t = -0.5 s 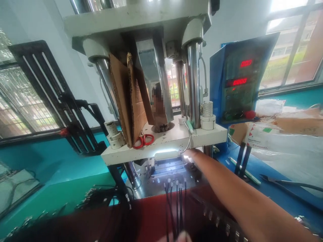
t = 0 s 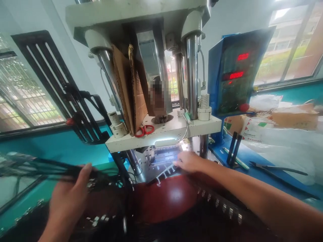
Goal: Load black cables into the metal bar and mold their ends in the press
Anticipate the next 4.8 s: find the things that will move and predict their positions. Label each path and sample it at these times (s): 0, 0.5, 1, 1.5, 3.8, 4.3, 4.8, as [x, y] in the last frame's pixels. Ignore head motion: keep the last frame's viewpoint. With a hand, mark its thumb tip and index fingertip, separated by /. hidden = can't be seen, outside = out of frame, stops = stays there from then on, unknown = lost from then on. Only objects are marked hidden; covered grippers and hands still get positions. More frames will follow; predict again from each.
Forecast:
slotted metal bar: [222, 199] [222, 199] [222, 199] [224, 200] [164, 149] stops
bunch of black cables with molded ends: [66, 173] [109, 182] [111, 182] hidden hidden hidden hidden
set of black cables with metal tips: [208, 216] [208, 216] [208, 216] [208, 216] [175, 174] stops
white plastic runner: [167, 172] [164, 176] [194, 165] hidden hidden hidden hidden
left hand: [94, 170]/[95, 181] [111, 173]/[112, 175] [143, 178]/[144, 179] [186, 183]/[197, 178] [155, 153]/[159, 149] [156, 156]/[162, 150] [156, 157]/[163, 151]
right hand: [175, 163]/[179, 161] [172, 176]/[173, 169] [200, 169]/[201, 173] outside [175, 147]/[174, 147] [180, 157]/[176, 158] [181, 157]/[177, 158]

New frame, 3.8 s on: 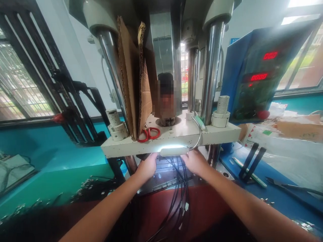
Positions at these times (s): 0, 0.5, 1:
right hand: [181, 155]/[180, 155] [187, 169]/[182, 169] [189, 168]/[183, 168]

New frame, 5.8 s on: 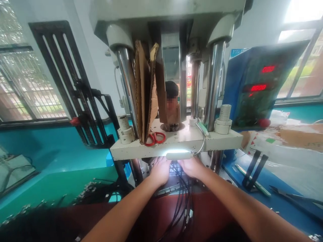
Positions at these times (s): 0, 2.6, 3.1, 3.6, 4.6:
set of black cables with metal tips: [184, 194] [181, 200] [181, 200] [173, 203] [173, 204]
large bundle of black cables: hidden [255, 232] [255, 232] [255, 232] outside

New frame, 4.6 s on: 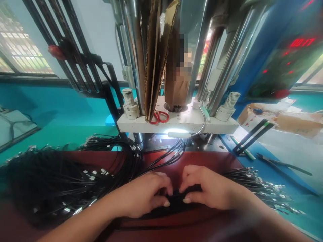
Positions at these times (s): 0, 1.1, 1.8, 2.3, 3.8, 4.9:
large bundle of black cables: [178, 200] [176, 198] [177, 200] [177, 200] [174, 200] [182, 195]
left hand: [169, 204]/[172, 198] [166, 199]/[172, 197] [167, 219]/[163, 205] [164, 221]/[163, 209] [161, 204]/[168, 204] [172, 199]/[166, 203]
right hand: [187, 203]/[181, 197] [186, 196]/[185, 197] [190, 208]/[192, 201] [191, 214]/[192, 203] [187, 202]/[186, 205] [205, 194]/[195, 180]

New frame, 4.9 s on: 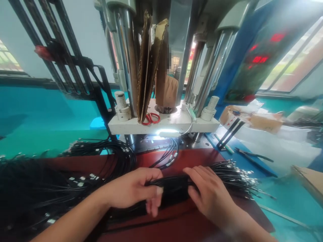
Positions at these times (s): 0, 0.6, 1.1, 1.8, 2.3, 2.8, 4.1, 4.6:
large bundle of black cables: [175, 188] [187, 186] [185, 188] stops
small bunch of black cables: hidden hidden [239, 204] [219, 184] [212, 182] [211, 182] [202, 182] [208, 183]
left hand: [166, 191]/[161, 196] [166, 200]/[160, 198] [258, 241]/[254, 235] [227, 219]/[226, 222] [223, 210]/[217, 200] [224, 212]/[216, 207] [214, 196]/[209, 189] [208, 187]/[211, 184]
right hand: [195, 186]/[186, 174] [243, 167]/[227, 160] [237, 181]/[214, 174] [245, 173]/[226, 158] [236, 185]/[233, 186] [255, 152]/[249, 161] [226, 180]/[221, 175] [224, 174]/[224, 181]

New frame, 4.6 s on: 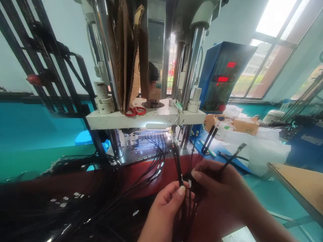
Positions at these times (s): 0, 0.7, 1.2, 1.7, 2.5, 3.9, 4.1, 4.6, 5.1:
small bunch of black cables: [184, 185] [189, 187] [189, 186] [192, 186] [184, 188] [184, 187] [192, 185] [196, 179] [199, 178]
left hand: [185, 188]/[189, 186] [195, 203]/[195, 199] [190, 201]/[193, 198] [197, 208]/[194, 203] [191, 206]/[182, 201] [192, 202]/[185, 199] [198, 209]/[191, 205] [196, 206]/[192, 206] [191, 209]/[182, 219]
right hand: [194, 174]/[196, 181] [198, 162]/[196, 169] [195, 164]/[197, 169] [191, 167]/[186, 165] [205, 162]/[196, 160] [204, 162]/[196, 159] [197, 162]/[194, 168] [194, 154]/[188, 150] [202, 149]/[196, 147]

